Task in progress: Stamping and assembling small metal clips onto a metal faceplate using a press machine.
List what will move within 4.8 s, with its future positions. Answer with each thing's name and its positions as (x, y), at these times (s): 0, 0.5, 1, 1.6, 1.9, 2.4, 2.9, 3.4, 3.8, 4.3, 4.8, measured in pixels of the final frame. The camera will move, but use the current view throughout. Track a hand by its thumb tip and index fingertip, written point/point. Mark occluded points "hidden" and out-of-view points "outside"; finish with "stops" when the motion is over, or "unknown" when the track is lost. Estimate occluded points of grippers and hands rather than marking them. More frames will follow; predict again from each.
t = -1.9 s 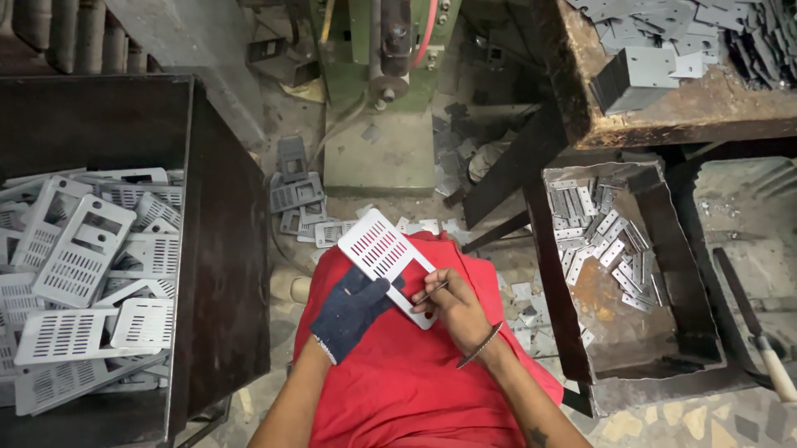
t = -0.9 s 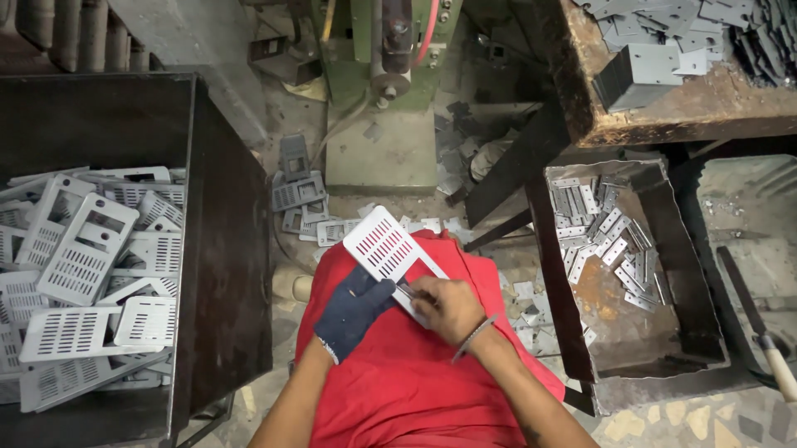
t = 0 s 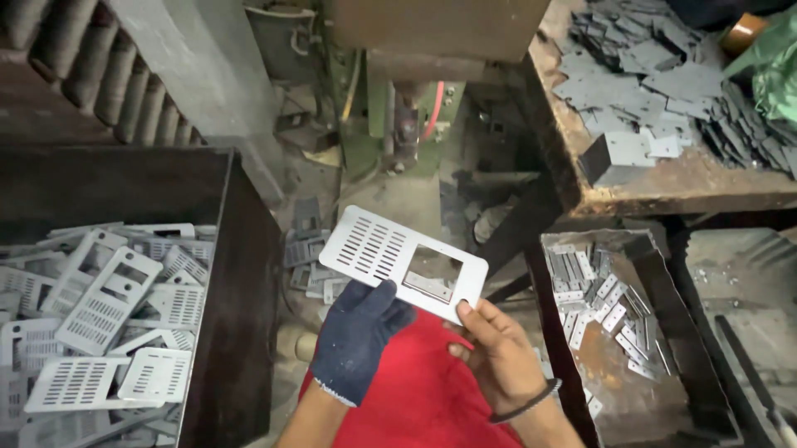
gray slotted metal faceplate: (403, 263) (404, 227) (364, 139) (389, 94) (383, 108) (386, 100) (388, 111) (404, 115) (399, 117) (350, 66) (315, 90)
small metal hinge clip: (428, 286) (441, 256) (403, 165) (416, 105) (421, 105) (428, 106) hidden hidden hidden hidden hidden
left hand: (386, 289)/(386, 272) (385, 262)/(390, 234) (339, 173)/(345, 158) (360, 91)/(366, 95) (359, 94)/(363, 103) (359, 93)/(363, 102) (329, 80)/(339, 91) (333, 75)/(343, 87) (327, 75)/(334, 86) (323, 61)/(329, 70) (275, 89)/(289, 73)
right hand: (466, 310)/(453, 300) (494, 281)/(474, 270) (467, 188)/(457, 192) (468, 125)/(465, 130) (467, 127)/(463, 129) (467, 127)/(462, 131) (465, 131)/(461, 138) (481, 143)/(471, 143) (478, 145)/(470, 145) (461, 134)/(449, 141) (497, 183)/(480, 190)

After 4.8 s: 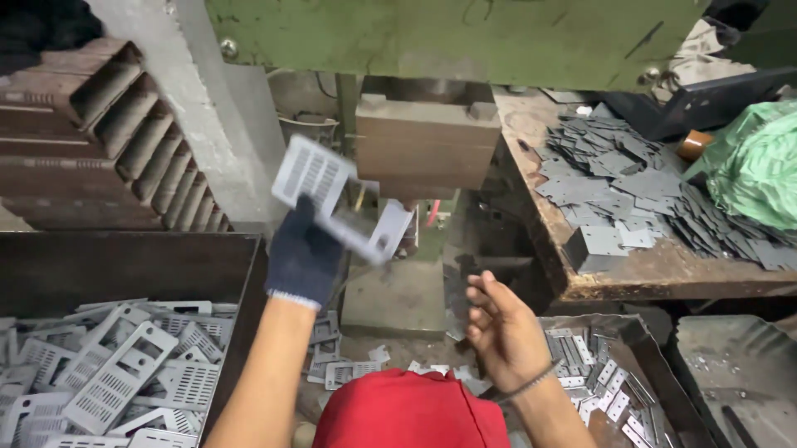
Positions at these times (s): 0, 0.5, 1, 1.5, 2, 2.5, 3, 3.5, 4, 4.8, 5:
gray slotted metal faceplate: (339, 199) (401, 355) (420, 326) (409, 349) (431, 339) (426, 348) (445, 327) (460, 334) (440, 321) stops
small metal hinge clip: hidden hidden (400, 332) (387, 357) (407, 345) (403, 353) (422, 336) (425, 344) (411, 329) stops
small gray cover plate: hidden hidden (606, 239) (607, 239) (619, 227) (620, 236) (461, 340) (443, 350) (434, 343) (427, 345) (427, 345)
left hand: (308, 199)/(319, 186) (391, 333)/(397, 312) (379, 350)/(386, 336) (366, 374)/(371, 365) (379, 357)/(388, 350) (377, 366)/(385, 358) (393, 354)/(407, 348) (402, 361)/(413, 353) (397, 354)/(404, 342) (392, 357)/(399, 351) (391, 357)/(398, 351)
right hand: (489, 277)/(474, 282) (441, 329)/(436, 321) (581, 246)/(632, 244) (592, 246)/(650, 245) (597, 228)/(663, 218) (603, 239)/(665, 231) (461, 359)/(494, 295) (436, 378)/(480, 319) (458, 353)/(497, 313) (464, 339)/(455, 328) (463, 338)/(455, 328)

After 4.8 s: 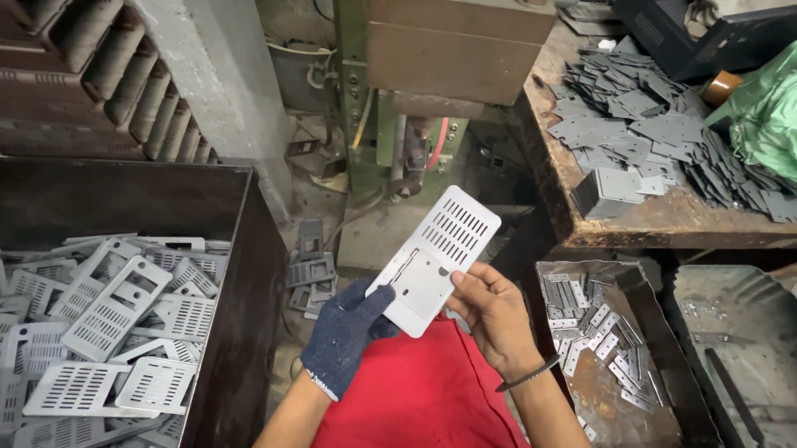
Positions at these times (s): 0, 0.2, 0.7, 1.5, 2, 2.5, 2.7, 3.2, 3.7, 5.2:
gray slotted metal faceplate: (433, 259) (433, 259) (435, 258) (430, 165) (424, 172) (425, 174) (422, 169) (433, 161) (439, 162) hidden
small metal hinge clip: (403, 266) (403, 267) (405, 266) (395, 158) (393, 160) (395, 156) (396, 151) hidden hidden hidden
small gray cover plate: (423, 283) (423, 283) (425, 283) (424, 172) (425, 172) (429, 169) (429, 164) (440, 157) (448, 156) hidden
left hand: (387, 293)/(394, 288) (386, 293)/(393, 288) (388, 291)/(397, 284) (380, 182)/(386, 178) (378, 183)/(384, 177) (386, 170)/(389, 165) (383, 174)/(386, 153) (393, 166)/(388, 140) (196, 207)/(208, 200) (196, 331)/(212, 326)
right hand: (462, 277)/(453, 266) (461, 276)/(452, 266) (464, 275)/(455, 265) (468, 155)/(458, 148) (468, 153)/(460, 147) (474, 144)/(469, 138) (477, 140)/(475, 136) (494, 125)/(477, 120) (499, 126)/(486, 126) unknown

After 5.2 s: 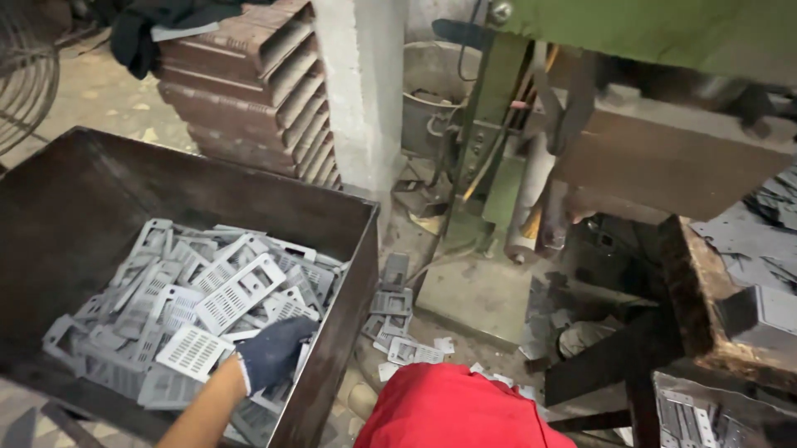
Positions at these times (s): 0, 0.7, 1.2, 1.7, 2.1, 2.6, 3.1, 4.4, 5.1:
gray slotted metal faceplate: hidden (211, 283) (361, 303) (440, 413) (452, 398) (470, 413) (470, 414) (501, 309) (508, 294)
small metal hinge clip: hidden hidden hidden hidden hidden (478, 432) (468, 444) (520, 338) (532, 326)
left hand: (310, 337)/(321, 337) (214, 306)/(235, 274) (335, 324)/(344, 284) (443, 363)/(449, 349) (438, 387)/(451, 371) (456, 416)/(468, 395) (454, 422)/(463, 411) (475, 329)/(480, 313) (485, 322)/(486, 297)

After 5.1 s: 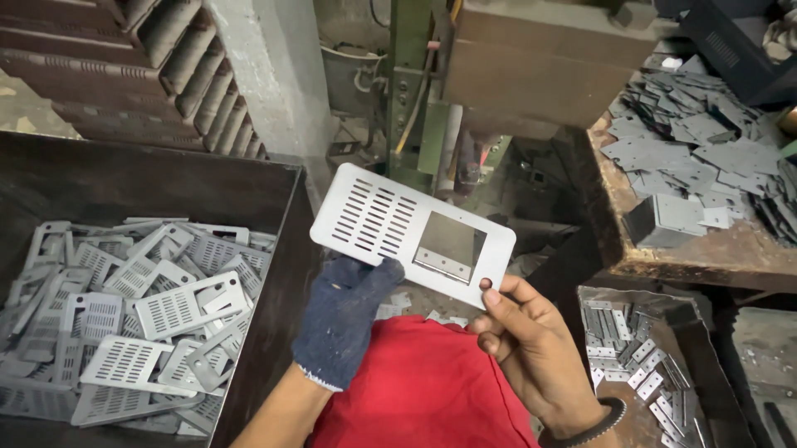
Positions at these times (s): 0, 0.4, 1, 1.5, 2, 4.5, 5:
gray slotted metal faceplate: (413, 236) (420, 186) (440, 149) (442, 158) (455, 166) hidden (452, 294)
small metal hinge clip: (442, 264) (452, 213) hidden hidden hidden hidden (427, 311)
small gray cover plate: (679, 214) (679, 214) (679, 214) (679, 214) (679, 214) (534, 243) (457, 320)
left hand: (394, 269)/(394, 244) (400, 213)/(402, 189) (430, 148)/(437, 145) (407, 150)/(412, 134) (407, 141)/(415, 138) unknown
right hand: (496, 294)/(485, 289) (513, 241)/(504, 240) (532, 182)/(525, 175) (533, 184)/(527, 182) (543, 191)/(534, 187) (547, 277)/(580, 228) (468, 359)/(494, 288)

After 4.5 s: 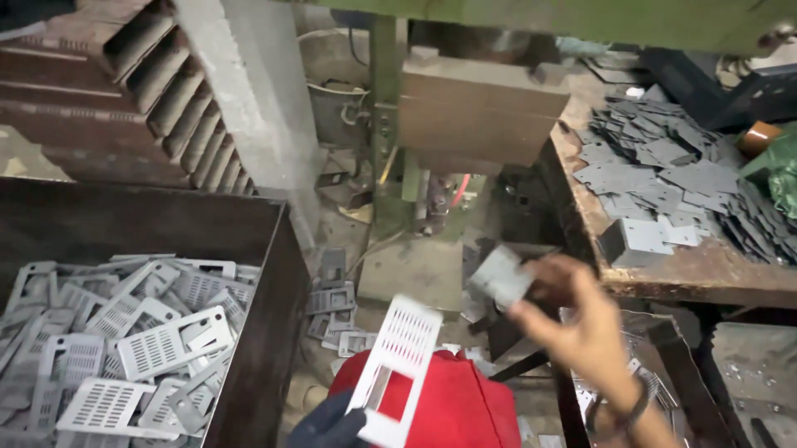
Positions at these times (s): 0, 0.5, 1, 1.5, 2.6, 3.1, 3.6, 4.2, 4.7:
gray slotted metal faceplate: hidden (429, 327) (448, 344) (451, 342) (458, 327) (456, 221) (444, 232) (445, 228) (453, 218)
small metal hinge clip: hidden (406, 345) (420, 354) (424, 347) (428, 333) (427, 210) (420, 211) (424, 203) (428, 196)
small gray cover plate: (502, 276) (427, 356) (443, 373) (444, 367) (450, 354) (455, 230) (450, 228) (453, 219) (460, 209)
right hand: (516, 309)/(546, 260) (442, 395)/(465, 323) (474, 351)/(470, 347) (479, 352)/(474, 348) (492, 337)/(487, 330) (494, 212)/(484, 204) (486, 206)/(491, 203) (495, 200)/(497, 197) (498, 192)/(499, 185)

